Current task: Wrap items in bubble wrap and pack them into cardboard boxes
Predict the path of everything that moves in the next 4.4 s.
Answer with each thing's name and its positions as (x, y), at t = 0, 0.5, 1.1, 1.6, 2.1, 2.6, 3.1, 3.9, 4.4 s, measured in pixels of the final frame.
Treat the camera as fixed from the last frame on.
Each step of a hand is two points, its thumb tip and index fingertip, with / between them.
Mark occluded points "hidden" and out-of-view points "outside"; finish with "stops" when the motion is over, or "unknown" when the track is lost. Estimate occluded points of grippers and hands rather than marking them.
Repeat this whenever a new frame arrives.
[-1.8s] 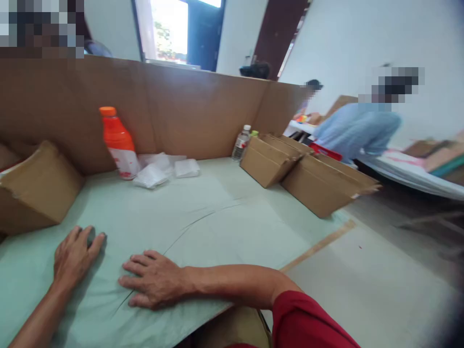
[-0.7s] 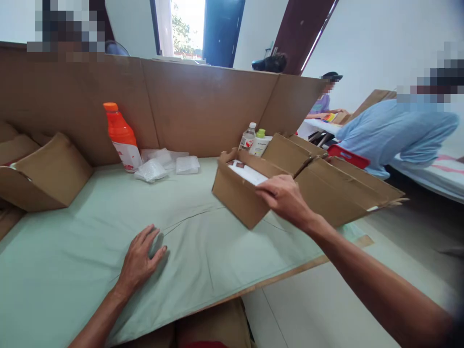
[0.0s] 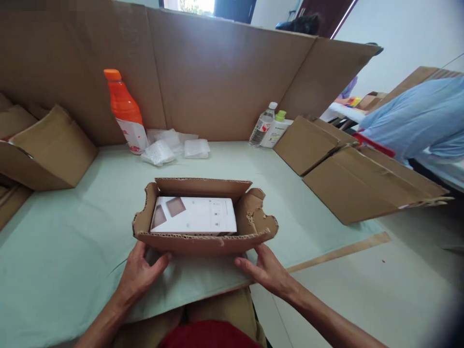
cardboard box with white carton: (203, 220) (141, 176) (142, 177) (147, 179) (151, 174) (148, 161) stops
bubble wrap sheet: (196, 149) (196, 149) (209, 141) (225, 207) (225, 207) (221, 214) (217, 206) (218, 215) (213, 219)
left hand: (167, 249)/(158, 238) (139, 205)/(124, 198) (144, 207)/(127, 200) (140, 211)/(127, 199) (132, 206)/(126, 198) (138, 206)/(118, 186) (141, 215)/(132, 203) (194, 251)/(206, 229) (195, 240)/(199, 223)
right hand: (235, 258)/(233, 242) (199, 191)/(191, 181) (219, 136)/(212, 135) (246, 251)/(230, 260) (188, 193)/(190, 181) (219, 189)/(218, 181) (230, 169)/(230, 160) (226, 235)/(220, 236) (224, 259)/(216, 250)

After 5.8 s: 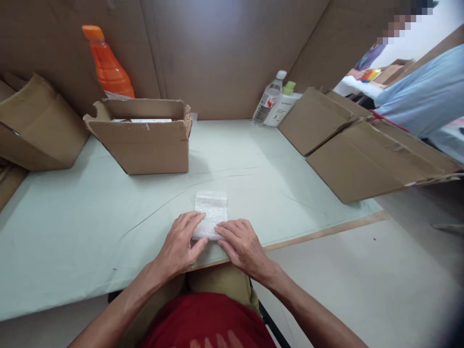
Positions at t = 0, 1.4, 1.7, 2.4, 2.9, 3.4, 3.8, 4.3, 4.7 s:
cardboard box with white carton: (144, 138) (152, 136) (151, 155) (141, 193) (135, 195) (141, 197) (161, 191) (154, 182) (33, 202)
bubble wrap sheet: (210, 216) (215, 221) (232, 198) (199, 178) (191, 170) (194, 171) (194, 171) (194, 171) hidden
left hand: (202, 235)/(207, 216) (142, 138)/(141, 103) (143, 160)/(159, 144) (152, 234)/(172, 212) (154, 240)/(172, 217) (139, 263)/(143, 251) (132, 227)/(112, 204) (120, 242)/(92, 224) (33, 254)/outside
right hand: (220, 240)/(212, 232) (220, 222)/(215, 217) (243, 200)/(234, 189) (202, 170)/(202, 175) (196, 170)/(192, 171) (207, 163)/(195, 155) (202, 202)/(205, 186) (177, 188)/(181, 176) (74, 186)/(70, 168)

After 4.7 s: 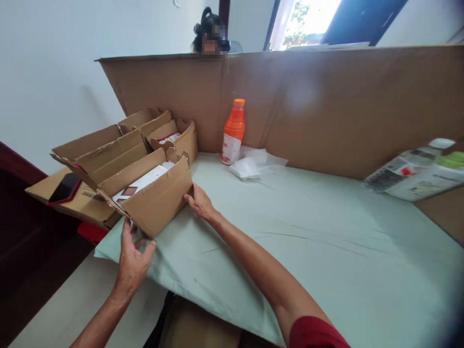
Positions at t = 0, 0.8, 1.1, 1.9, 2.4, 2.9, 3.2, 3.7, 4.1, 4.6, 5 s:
cardboard box with white carton: (151, 193) (147, 184) stops
cardboard box with purple-white packs: hidden hidden hidden hidden hidden outside outside (328, 257) (300, 214) (294, 209) (294, 209)
right hand: (185, 197)/(186, 183) (170, 201)/(174, 186) (169, 216)/(173, 201) (335, 301)/(329, 281) unknown

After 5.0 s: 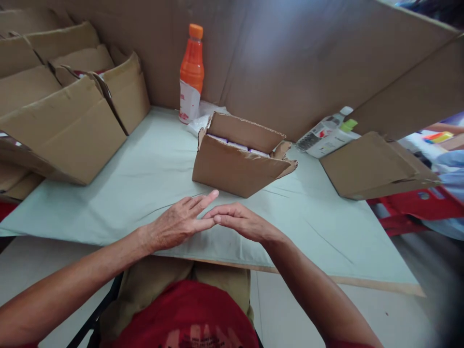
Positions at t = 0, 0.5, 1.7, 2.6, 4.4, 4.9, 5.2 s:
bubble wrap sheet: (198, 125) (198, 125) (184, 126) (162, 248) (179, 181) (165, 208) (165, 215)
left hand: (199, 217)/(213, 217) (201, 229)/(215, 228) (177, 117)/(179, 123) (146, 228)/(150, 233) (160, 197)/(173, 199) (130, 217)/(137, 216) (132, 220)/(146, 218)
right hand: (210, 218)/(205, 226) (205, 229)/(212, 246) (239, 201)/(237, 204) (193, 205)/(187, 183) unknown

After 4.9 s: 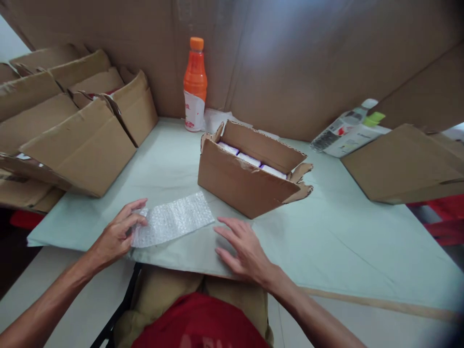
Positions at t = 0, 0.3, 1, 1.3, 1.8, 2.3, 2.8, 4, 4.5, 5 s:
cardboard box with purple-white packs: (250, 171) (250, 171) (245, 158) (244, 151) stops
bubble wrap sheet: (173, 219) (172, 227) (210, 236) (210, 236) (209, 234) (216, 235) (227, 255) (244, 137) (241, 143) (151, 96)
left hand: (138, 230)/(145, 228) (141, 233)/(154, 230) (211, 172)/(204, 160) (202, 181)/(200, 166) (178, 238)/(187, 229) (184, 228)/(185, 226) (195, 230)/(202, 230) (219, 130)/(222, 133) (224, 126)/(225, 121) (233, 115)/(222, 126)
right hand: (222, 244)/(216, 230) (206, 223)/(204, 223) (259, 189)/(260, 183) (262, 189)/(261, 180) (240, 247)/(232, 235) (246, 226)/(244, 222) (253, 247)/(249, 225) (265, 138)/(270, 137) (263, 124)/(272, 134) (300, 137)/(292, 147)

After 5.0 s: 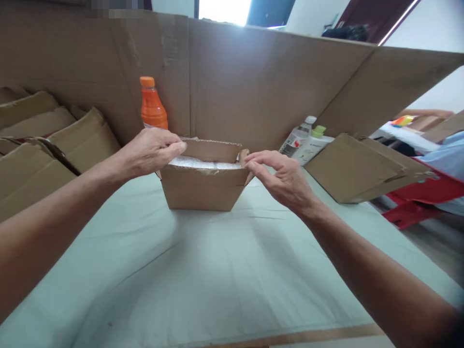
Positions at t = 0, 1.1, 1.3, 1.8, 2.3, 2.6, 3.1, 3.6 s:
cardboard box with purple-white packs: (204, 178) (195, 202) (153, 199) (124, 164) (118, 143) (107, 150) stops
left hand: (181, 146)/(174, 158) (150, 247)/(127, 219) (127, 252)/(102, 229) (123, 208)/(103, 195) (123, 181)/(115, 174) (128, 192)/(120, 179) (181, 234)/(177, 216) (182, 231)/(181, 219)
right hand: (249, 161)/(246, 171) (227, 213)/(231, 199) (183, 198)/(190, 176) (131, 204)/(144, 172) (125, 174)/(135, 165) (129, 200)/(132, 191) (304, 176)/(306, 174) unknown

